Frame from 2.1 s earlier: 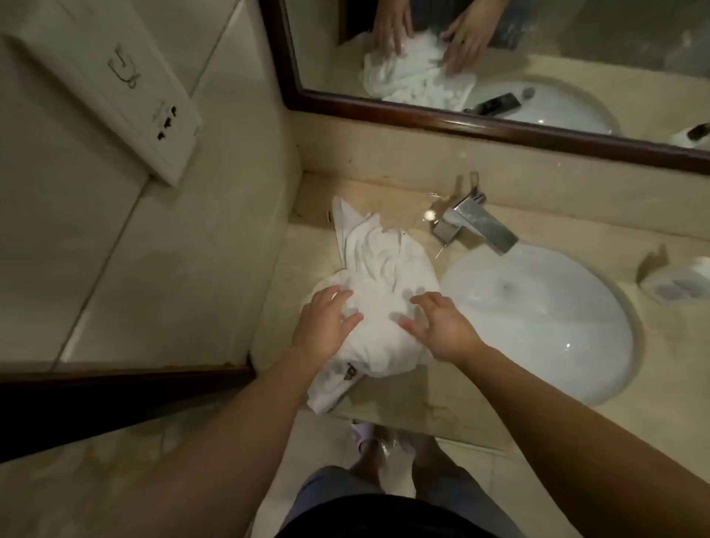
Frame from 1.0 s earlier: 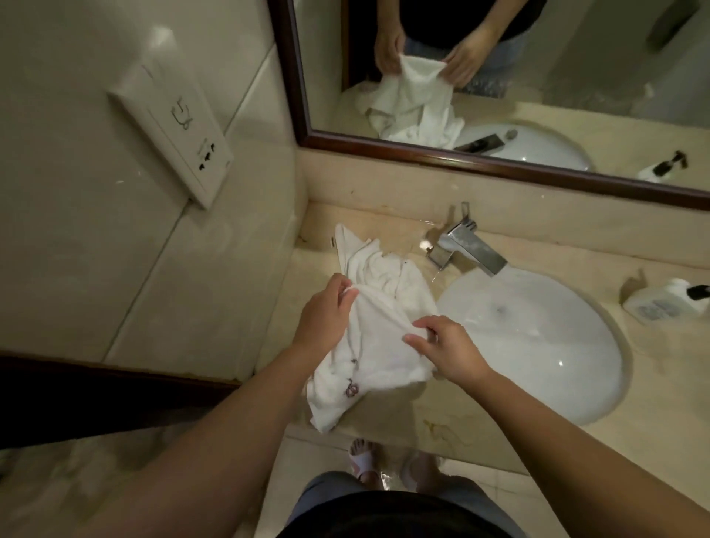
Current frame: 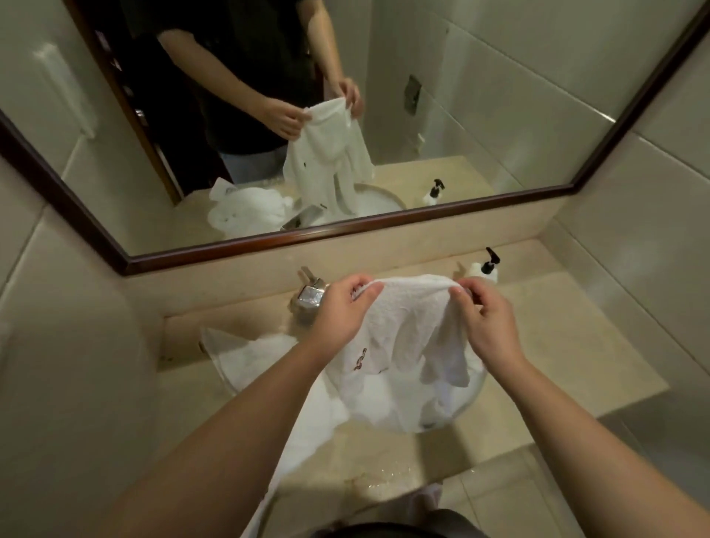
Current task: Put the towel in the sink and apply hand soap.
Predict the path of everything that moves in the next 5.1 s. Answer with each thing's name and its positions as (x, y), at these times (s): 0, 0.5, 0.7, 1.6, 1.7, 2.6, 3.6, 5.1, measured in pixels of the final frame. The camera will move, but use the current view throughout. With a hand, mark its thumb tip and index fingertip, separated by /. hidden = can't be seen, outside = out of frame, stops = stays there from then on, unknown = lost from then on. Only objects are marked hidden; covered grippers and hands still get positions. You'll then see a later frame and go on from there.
white towel with red flower emblem: (405, 349) (411, 366) (405, 374) (391, 378) stops
white soap bottle with black pump: (480, 274) (480, 274) (480, 274) (480, 274) (480, 274) (480, 274) (482, 287) (431, 347)
left hand: (376, 281)/(373, 292) (401, 305)/(400, 316) (399, 328)/(398, 337) (392, 341)/(372, 328) (390, 344)/(372, 329) (455, 318)/(431, 302) (485, 289)/(472, 274) (419, 342)/(413, 336)
right hand: (453, 286)/(447, 290) (458, 302)/(451, 302) (449, 317)/(447, 325) (429, 324)/(431, 312) (431, 326)/(433, 314) (501, 305)/(508, 295) (493, 291)/(485, 274) (428, 343)/(414, 300)

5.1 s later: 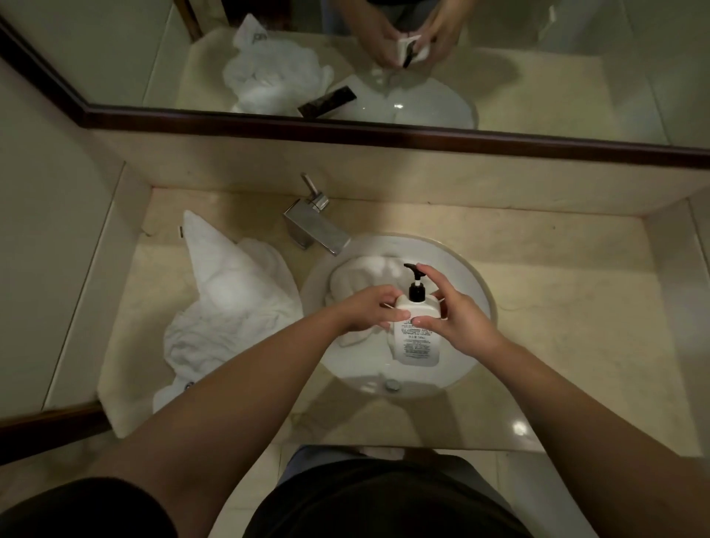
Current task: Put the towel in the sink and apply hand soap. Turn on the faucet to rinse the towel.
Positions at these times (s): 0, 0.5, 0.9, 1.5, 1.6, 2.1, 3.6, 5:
white soap bottle with black pump: (416, 327) (421, 319) (445, 306) (516, 273) (518, 269) (515, 259) (529, 264) (529, 264)
left hand: (406, 315)/(404, 302) (412, 307)/(413, 296) (441, 299)/(436, 284) (528, 283)/(516, 256) (536, 276)/(525, 249) (534, 264)/(532, 238) (333, 309)/(317, 288) (314, 269)/(309, 254)
right hand: (414, 322)/(416, 266) (417, 314)/(421, 261) (447, 305)/(462, 257) (533, 288)/(539, 267) (540, 278)/(549, 257) (542, 271)/(553, 252) (396, 277)/(405, 263) (335, 198)/(354, 219)

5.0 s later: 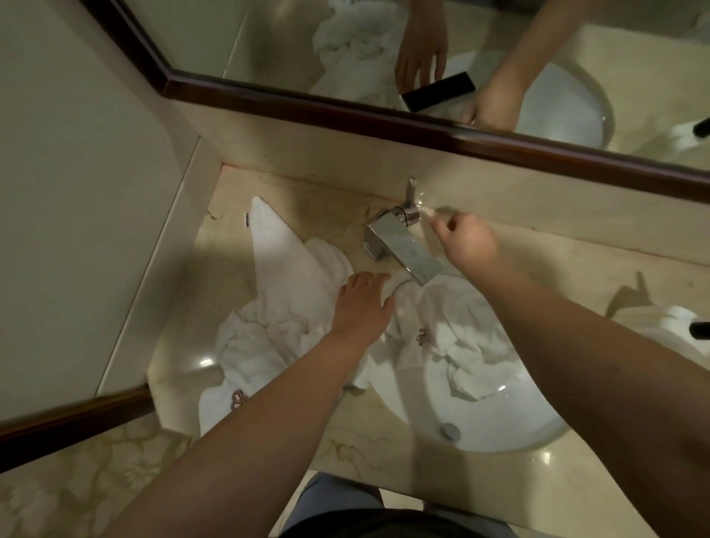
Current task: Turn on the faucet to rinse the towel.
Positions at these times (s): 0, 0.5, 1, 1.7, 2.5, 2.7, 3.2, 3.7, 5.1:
white towel with red flower emblem: (460, 331) (453, 340) (454, 351) (455, 339) (461, 333) (464, 335) (461, 331) (457, 339) (443, 314)
left hand: (390, 292)/(384, 270) (403, 326)/(403, 318) (398, 331)/(395, 333) (406, 302)/(408, 306) (427, 300)/(429, 308) (431, 300)/(431, 309) (461, 321)/(443, 342) (446, 306)/(447, 319) (385, 288)/(382, 299)
right hand: (431, 213)/(448, 241) (438, 291)/(446, 304) (408, 305)/(400, 294) (414, 309)/(413, 297) (460, 302)/(454, 296) (458, 303)/(454, 305) (476, 303)/(486, 306) (458, 316)/(460, 319) (453, 275)/(465, 271)

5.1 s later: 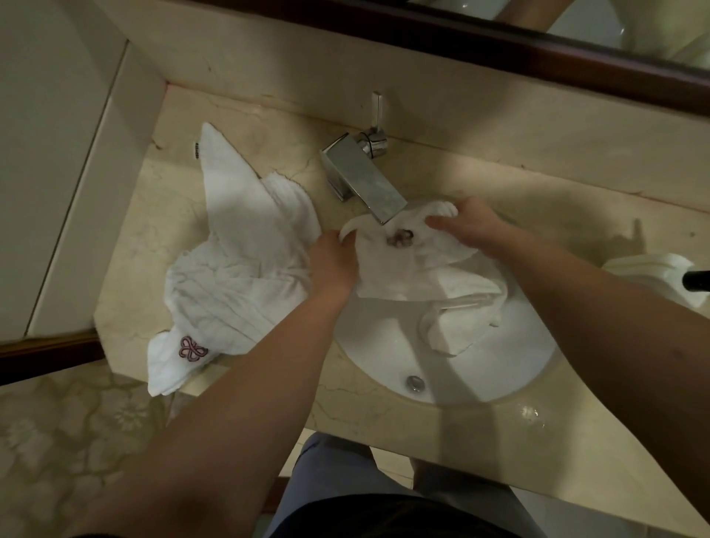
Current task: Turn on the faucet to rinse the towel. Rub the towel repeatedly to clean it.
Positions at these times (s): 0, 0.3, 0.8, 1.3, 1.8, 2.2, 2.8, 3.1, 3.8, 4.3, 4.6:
white towel with red flower emblem: (424, 268) (429, 268) (419, 264) (403, 267) (413, 254) (404, 255) (405, 257) (422, 280) (487, 320) (666, 445) (615, 451)
left hand: (347, 232)/(347, 245) (361, 231)/(366, 240) (323, 205)/(340, 218) (310, 205)/(326, 232) (327, 188)/(344, 211) (325, 197)/(340, 227) (344, 206)/(346, 212) (359, 224)/(349, 256) (449, 204)/(435, 256) (627, 155)/(559, 291) outside/(609, 293)
right hand: (425, 218)/(440, 216) (431, 201)/(432, 213) (414, 222)/(424, 226) (393, 194)/(394, 206) (417, 132)/(421, 157) (386, 106)/(389, 132) (381, 126)/(392, 152) (444, 211)/(448, 234) (555, 293)/(550, 311) outside outside

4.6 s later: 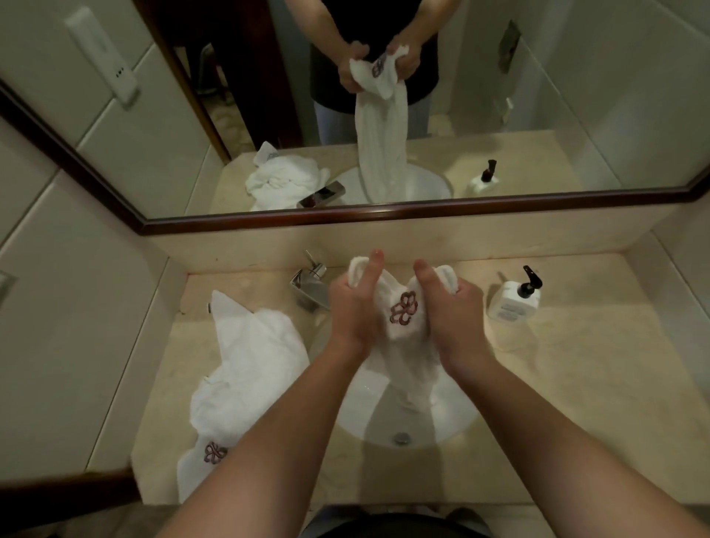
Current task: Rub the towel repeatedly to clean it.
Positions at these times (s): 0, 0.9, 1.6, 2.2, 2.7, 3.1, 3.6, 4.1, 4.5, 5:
white towel with red flower emblem: (405, 333) (342, 324) (415, 322) (447, 346) (444, 348) (441, 342) (447, 338) (441, 310) (437, 318) (426, 362)
left hand: (383, 250)/(383, 281) (336, 241)/(351, 275) (386, 245)/(402, 268) (435, 237)/(460, 279) (430, 244)/(447, 269) (433, 231)/(451, 253) (437, 238)/(452, 275) (388, 227)/(405, 248) (388, 252)/(402, 277) (408, 240)/(432, 270)
right hand: (421, 259)/(415, 287) (355, 251)/(349, 299) (427, 249)/(423, 279) (448, 227)/(447, 273) (452, 244)/(446, 282) (453, 224)/(443, 264) (458, 232)/(451, 271) (484, 246)/(473, 254) (479, 233)/(477, 254) (430, 245)/(422, 288)

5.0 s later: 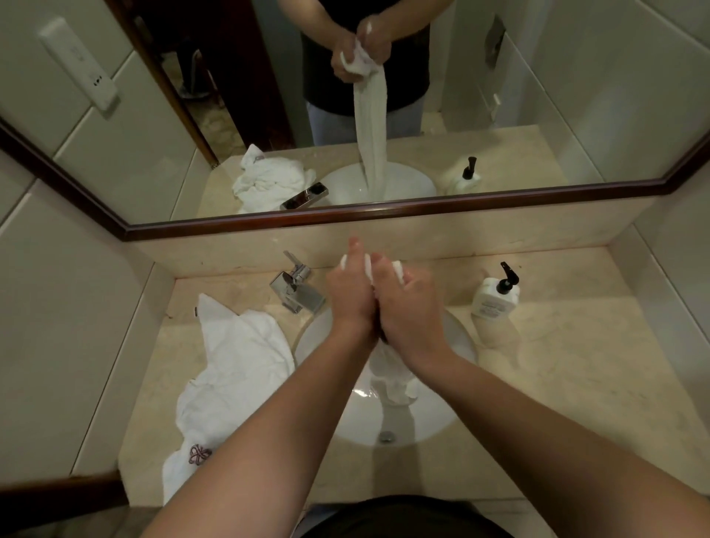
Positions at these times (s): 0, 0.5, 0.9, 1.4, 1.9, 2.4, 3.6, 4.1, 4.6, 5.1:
white towel with red flower emblem: (386, 361) (388, 362) (401, 354) (379, 367) (328, 371) (284, 374) (352, 351) (375, 363) stops
left hand: (369, 241)/(392, 270) (366, 243)/(393, 276) (383, 250)/(408, 286) (366, 249)/(391, 283) (328, 256)/(349, 289) (297, 256)/(310, 293) (342, 291)/(351, 314) (360, 336)/(348, 345) (362, 357)/(343, 364) (345, 348)/(345, 364)
right hand: (388, 244)/(382, 288) (386, 243)/(383, 282) (402, 237)/(397, 277) (383, 241)/(374, 283) (342, 254)/(329, 296) (311, 266)/(298, 305) (380, 292)/(379, 317) (387, 340)/(391, 339) (392, 356)/(406, 369) (400, 343)/(399, 348)

